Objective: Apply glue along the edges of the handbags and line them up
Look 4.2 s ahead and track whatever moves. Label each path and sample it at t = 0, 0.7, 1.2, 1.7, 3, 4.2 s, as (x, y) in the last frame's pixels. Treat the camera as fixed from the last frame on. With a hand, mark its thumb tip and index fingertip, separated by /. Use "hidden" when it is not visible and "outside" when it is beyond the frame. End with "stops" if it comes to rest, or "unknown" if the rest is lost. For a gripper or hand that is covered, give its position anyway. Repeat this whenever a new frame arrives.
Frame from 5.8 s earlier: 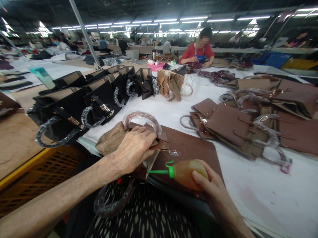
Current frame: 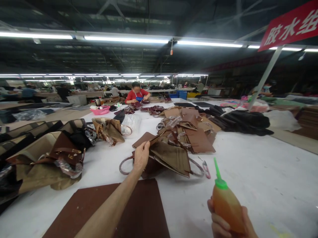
amber glue bottle with green nozzle: hidden hidden (110, 172) (119, 174) hidden (104, 176)
brown handbag with tan lining: (166, 155) (93, 200) outside outside outside outside
left hand: (149, 143)/(151, 143) (83, 159)/(87, 173) (58, 202)/(43, 225) outside/(63, 215) (100, 185)/(95, 200) outside

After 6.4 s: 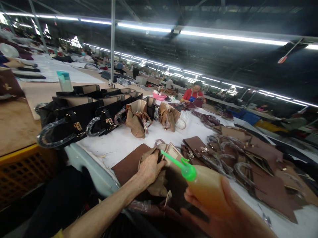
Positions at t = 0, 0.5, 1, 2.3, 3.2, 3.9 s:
amber glue bottle with green nozzle: (209, 190) hidden hidden (194, 188) (194, 183) (201, 180)
brown handbag with tan lining: (161, 185) (164, 179) (125, 188) (107, 199) (110, 198) (116, 192)
left hand: (164, 162)/(160, 156) (167, 149)/(168, 152) (146, 153)/(145, 156) (134, 163)/(133, 166) (136, 160)/(135, 162) (142, 151)/(141, 154)

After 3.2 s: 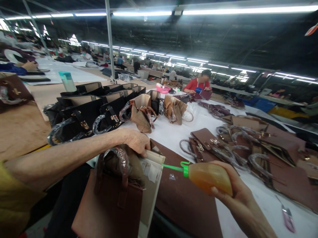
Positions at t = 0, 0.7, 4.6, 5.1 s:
amber glue bottle with green nozzle: (209, 178) (216, 176) (192, 182) (188, 179)
brown handbag with tan lining: (122, 195) (127, 189) (144, 135) (136, 168)
left hand: (144, 156)/(144, 159) (149, 147)/(149, 150) (148, 134)/(154, 132) (141, 161)/(147, 158)
right hand: (207, 184)/(211, 165) (216, 180)/(220, 163) (193, 188)/(197, 172) (188, 184)/(193, 171)

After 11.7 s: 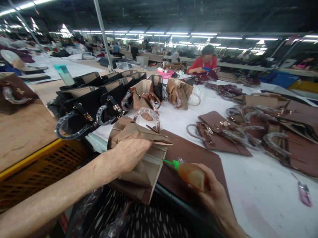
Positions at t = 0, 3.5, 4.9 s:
amber glue bottle with green nozzle: (191, 176) (191, 103) (197, 118)
brown handbag with tan lining: (137, 159) (157, 154) (172, 160)
left hand: (138, 151)/(149, 144) (170, 172)/(171, 161) (162, 126)/(159, 132)
right hand: (190, 182)/(196, 166) (209, 97)/(190, 98) (210, 107)/(188, 112)

